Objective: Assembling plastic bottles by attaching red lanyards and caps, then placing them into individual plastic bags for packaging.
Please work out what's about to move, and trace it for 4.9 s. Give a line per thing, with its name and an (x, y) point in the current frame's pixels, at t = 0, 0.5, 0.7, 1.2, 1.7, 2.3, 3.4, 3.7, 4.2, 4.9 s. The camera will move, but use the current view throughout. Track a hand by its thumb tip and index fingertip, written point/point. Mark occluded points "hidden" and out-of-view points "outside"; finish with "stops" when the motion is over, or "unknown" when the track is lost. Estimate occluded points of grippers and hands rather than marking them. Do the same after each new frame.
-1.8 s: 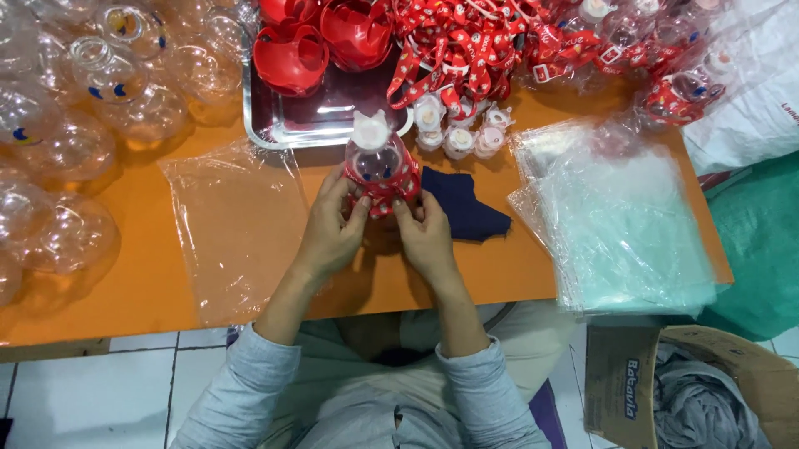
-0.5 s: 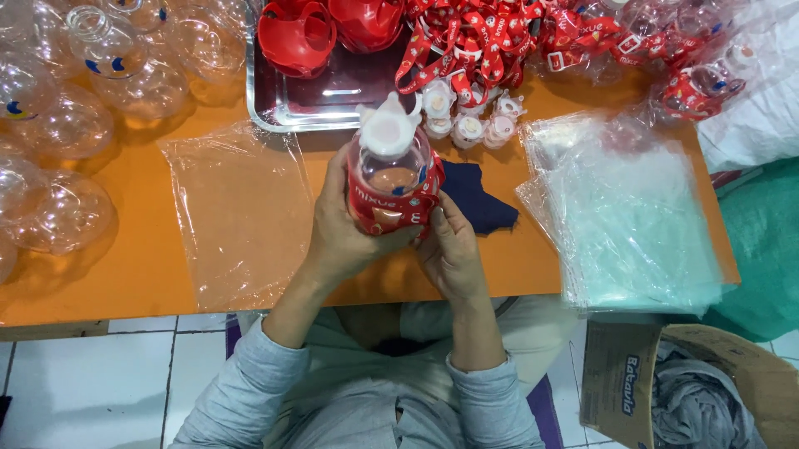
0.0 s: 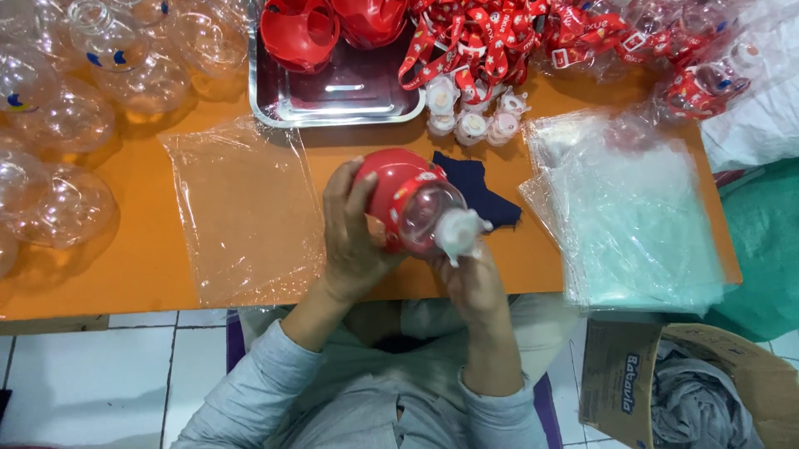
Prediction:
clear bottle with white crown cap and red lanyard: (409, 206) (410, 211) (410, 208) (424, 211) (425, 212) (480, 214) (488, 252) (487, 265) (494, 266) (465, 279)
clear plastic bag: (242, 213) (242, 213) (242, 213) (242, 213) (242, 213) (242, 213) (367, 190) (369, 181) (364, 175) (357, 161)
left hand: (426, 224)/(373, 172) (432, 235)/(374, 183) (448, 241)/(368, 172) (453, 266)/(390, 187) (455, 253)/(393, 180) (373, 253)/(359, 198) (313, 180)/(279, 139) (383, 273)/(365, 212) (397, 275)/(362, 207) (383, 240)/(358, 207)
right hand: (457, 232)/(439, 216) (476, 210)/(442, 224) (461, 220)/(442, 212) (477, 228)/(451, 208) (476, 216)/(444, 200) (527, 213)/(473, 192) (548, 251)/(501, 222) (548, 254)/(507, 228) (533, 259)/(488, 230) (518, 262)/(488, 243)

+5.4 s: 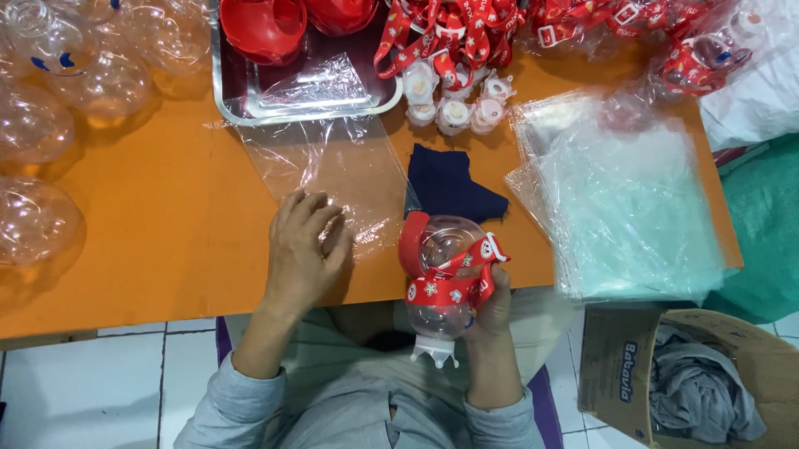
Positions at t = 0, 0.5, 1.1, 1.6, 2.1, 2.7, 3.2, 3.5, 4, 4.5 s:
clear bottle with white crown cap and red lanyard: (446, 281) (442, 280) (420, 291) (405, 295) (397, 302) (402, 282) (410, 283) (417, 272) (409, 267) (407, 269)
clear plastic bag: (325, 156) (321, 158) (318, 158) (310, 160) (313, 140) (318, 138) (347, 143) (350, 140) (321, 141) (330, 138)
left hand: (352, 240)/(340, 212) (348, 232)/(346, 229) (351, 229)/(347, 229) (349, 218)/(348, 222) (356, 227)/(360, 226) (357, 232)/(363, 230) (379, 249)/(384, 246) (389, 262)/(388, 258) (397, 276)/(395, 268) (389, 257)/(396, 248)
right hand: (499, 260)/(468, 239) (495, 263)/(467, 240) (468, 272)/(442, 251) (440, 281)/(418, 258) (422, 301)/(410, 240) (421, 282)/(410, 250) (396, 303)/(422, 237) (412, 290)/(428, 237) (404, 278)/(421, 235) (393, 282)/(416, 230)

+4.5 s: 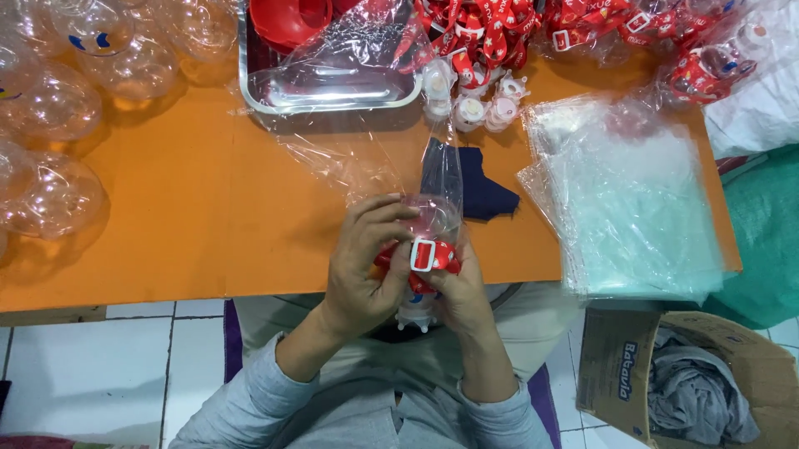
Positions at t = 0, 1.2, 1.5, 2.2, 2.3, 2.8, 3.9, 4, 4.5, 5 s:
clear bottle with white crown cap and red lanyard: (421, 258) (434, 238) (446, 230) (445, 211) (445, 206) (443, 203) (445, 199) (447, 196) (450, 201) (465, 195)
clear plastic bag: (365, 122) (380, 104) (391, 92) (380, 73) (378, 71) (376, 88) (420, 89) (422, 84) (460, 76) (481, 68)
left hand: (408, 243)/(415, 234) (421, 229)/(419, 225) (440, 220)/(439, 214) (455, 218)/(452, 203) (449, 214)/(450, 188) (449, 191)/(447, 166) (452, 203)/(458, 202) (452, 209)/(462, 201) (410, 193)/(400, 161) (434, 195)/(424, 170)
right hand: (408, 270)/(429, 222) (418, 258)/(445, 206) (441, 250)/(455, 201) (450, 220)/(462, 180) (447, 215)/(465, 174) (430, 205)/(469, 159) (427, 213)/(477, 162) (432, 209)/(469, 160) (473, 199)/(464, 175) (511, 184)/(476, 168)

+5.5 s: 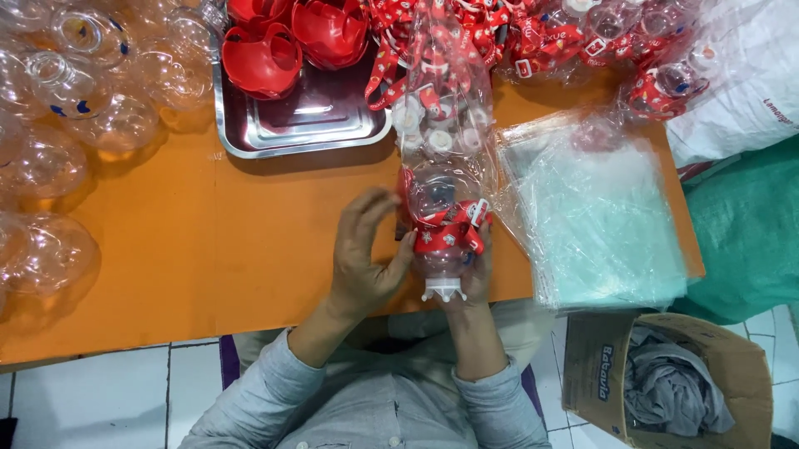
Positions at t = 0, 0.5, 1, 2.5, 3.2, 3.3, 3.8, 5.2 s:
clear bottle with white crown cap and red lanyard: (442, 229) (437, 237) (438, 235) (441, 235) (439, 231) (440, 230) (443, 234) (422, 230)
clear plastic bag: (447, 122) (429, 126) (430, 124) (437, 128) (433, 129) (431, 129) (422, 136) (388, 159)
left hand: (414, 232)/(393, 197) (416, 223)/(385, 163) (407, 243)/(376, 181) (413, 225)/(411, 213) (410, 230)/(411, 227) (411, 237)/(411, 234) (392, 227)/(360, 187) (422, 228)/(423, 209)
right hand: (483, 220)/(453, 201) (485, 226)/(441, 210) (485, 224)/(451, 207) (483, 228)/(449, 213) (475, 224)/(448, 210) (477, 224)/(451, 209) (466, 234)/(454, 218) (447, 238)/(453, 220)

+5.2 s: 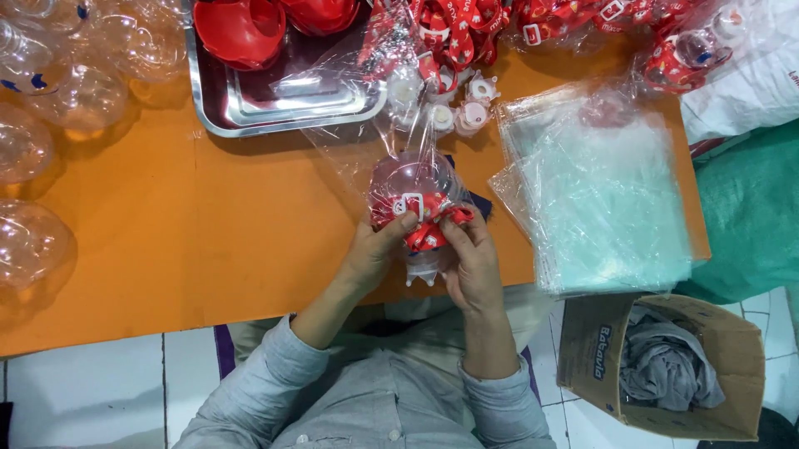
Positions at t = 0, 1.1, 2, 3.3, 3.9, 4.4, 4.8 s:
clear bottle with white crown cap and red lanyard: (418, 215) (411, 236) (403, 236) (386, 220) (382, 192) (366, 164) (360, 227)
clear plastic bag: (381, 137) (401, 182) (403, 179) (389, 218) (385, 192) (369, 161) (354, 215)
left hand: (418, 214)/(419, 192) (402, 240)/(412, 216) (400, 231)/(412, 219) (342, 238)/(344, 189) (330, 189)/(347, 157) (299, 122)/(333, 80) (309, 114)/(320, 58)
right hand: (445, 223)/(451, 203) (426, 237)/(446, 239) (425, 246)/(442, 235) (432, 243)/(441, 230) (441, 196)/(449, 177) (409, 189)/(413, 168) (408, 170)/(408, 152)

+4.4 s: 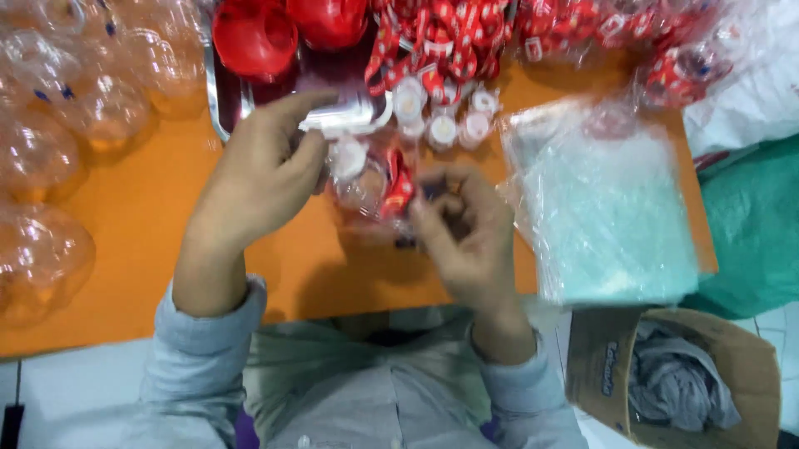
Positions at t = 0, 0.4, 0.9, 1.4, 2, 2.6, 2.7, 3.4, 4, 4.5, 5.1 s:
clear bottle with white crown cap and red lanyard: (372, 181) (365, 240) (348, 246) (316, 226) (319, 234) stops
clear plastic bag: (375, 178) (360, 229) (343, 236) (299, 213) (306, 213) (318, 219) (320, 219) (317, 230) (308, 219) (307, 229) (307, 207)
left hand: (310, 142)/(341, 103) (319, 135)/(330, 84) (370, 299)/(304, 189) (306, 248)/(291, 188) (307, 243)/(278, 182) (252, 179)/(252, 180) (251, 176)/(255, 178) (299, 251)/(294, 197) (285, 228)/(289, 239) (280, 252)/(278, 224) (276, 245)/(263, 221)
right hand: (412, 204)/(416, 185) (412, 186)/(412, 169) (402, 220)/(376, 186) (348, 252)/(357, 193) (343, 240)/(362, 185) (385, 175)/(381, 173) (387, 173)/(380, 174) (338, 249)/(333, 217) (314, 260)/(296, 205) (313, 257)/(304, 190) (362, 207)/(355, 175)

